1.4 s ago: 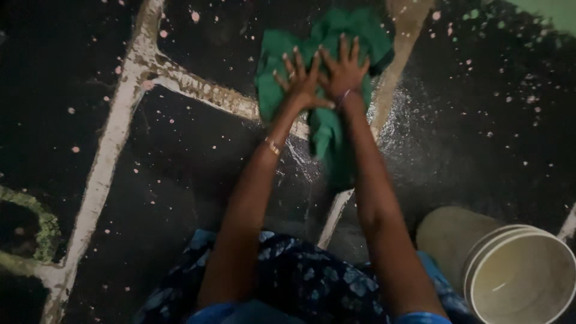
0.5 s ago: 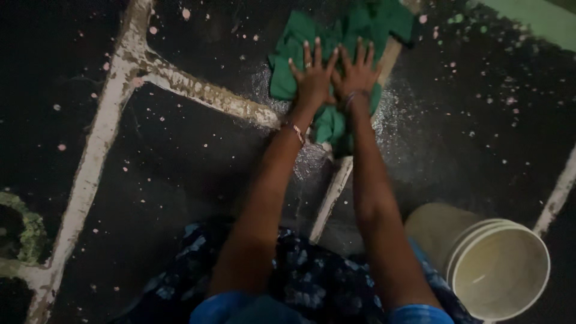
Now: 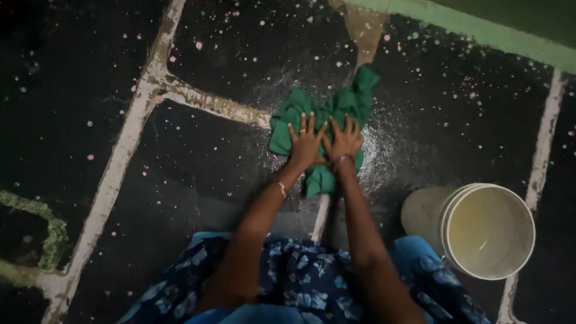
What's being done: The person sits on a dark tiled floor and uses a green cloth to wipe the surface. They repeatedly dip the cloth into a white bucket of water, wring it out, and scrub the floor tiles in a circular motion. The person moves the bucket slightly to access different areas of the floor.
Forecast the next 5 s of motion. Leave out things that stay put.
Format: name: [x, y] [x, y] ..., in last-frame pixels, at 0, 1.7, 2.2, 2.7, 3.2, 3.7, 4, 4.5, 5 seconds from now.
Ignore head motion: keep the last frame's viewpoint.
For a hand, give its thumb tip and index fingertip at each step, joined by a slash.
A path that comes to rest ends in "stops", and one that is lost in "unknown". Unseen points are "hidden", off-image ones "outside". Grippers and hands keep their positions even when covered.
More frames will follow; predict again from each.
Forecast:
green cloth: [326, 131] hidden [448, 103] [476, 113] [417, 148] [336, 153] [299, 143] [307, 136] [301, 101]
left hand: [325, 160]/[325, 123] [312, 87]/[292, 42] [308, 88]/[292, 42] [308, 91]/[291, 45] [305, 102]/[299, 70] [304, 139]/[303, 122] [292, 114]/[285, 108] [296, 137]/[292, 87] [302, 118]/[300, 69]

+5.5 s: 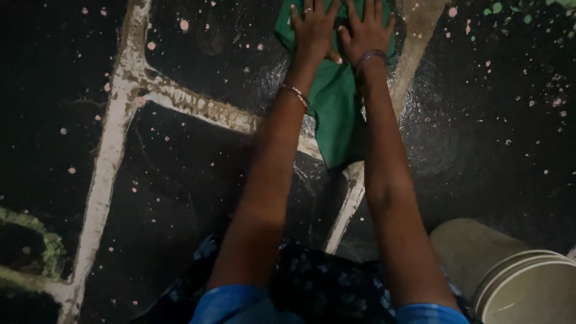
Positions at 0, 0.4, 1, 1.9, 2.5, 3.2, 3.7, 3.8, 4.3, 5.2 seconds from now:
green cloth: [337, 59] [334, 70] [325, 146] [347, 171] [357, 151] [356, 167] [346, 178] [345, 178] [307, 151] [281, 160]
left hand: [336, 60]/outside [334, 97]/[332, 36] [326, 177]/[326, 129] [313, 147]/[307, 133] [347, 179]/[353, 128] [332, 193]/[348, 149] [332, 165]/[334, 159] [339, 154]/[342, 149] [330, 65]/[339, 45] [376, 10]/outside
right hand: [340, 29]/outside [336, 72]/[344, 40] [329, 156]/[335, 131] [403, 170]/[423, 160] [358, 137]/[380, 116] [350, 142]/[379, 118] [348, 165]/[370, 147] [345, 166]/[362, 149] [325, 107]/[318, 92] [279, 131]/[362, 104]

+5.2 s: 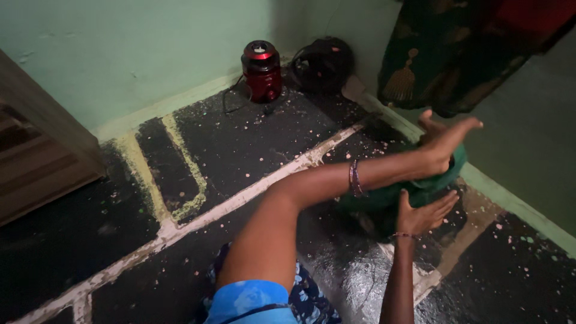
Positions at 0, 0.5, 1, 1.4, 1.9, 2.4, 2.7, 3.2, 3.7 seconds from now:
green cloth: [409, 191] [418, 171] [416, 181] [415, 219] [406, 229] [427, 214] [422, 212] [397, 240] [392, 250]
left hand: [479, 126]/[428, 112] [477, 104]/[440, 96] [467, 105]/[442, 94] [437, 174]/[436, 171] [388, 240]/[418, 216] [419, 219]/[443, 194] [426, 208]/[440, 197] [408, 238]/[417, 228] [399, 257]/[410, 244]
right hand: [403, 192]/[451, 191] [404, 189]/[432, 179] [440, 201]/[437, 201] [456, 234]/[459, 235] [391, 234]/[414, 223] [422, 208]/[439, 196] [421, 210]/[438, 201] [389, 238]/[417, 228] [388, 251]/[409, 241]

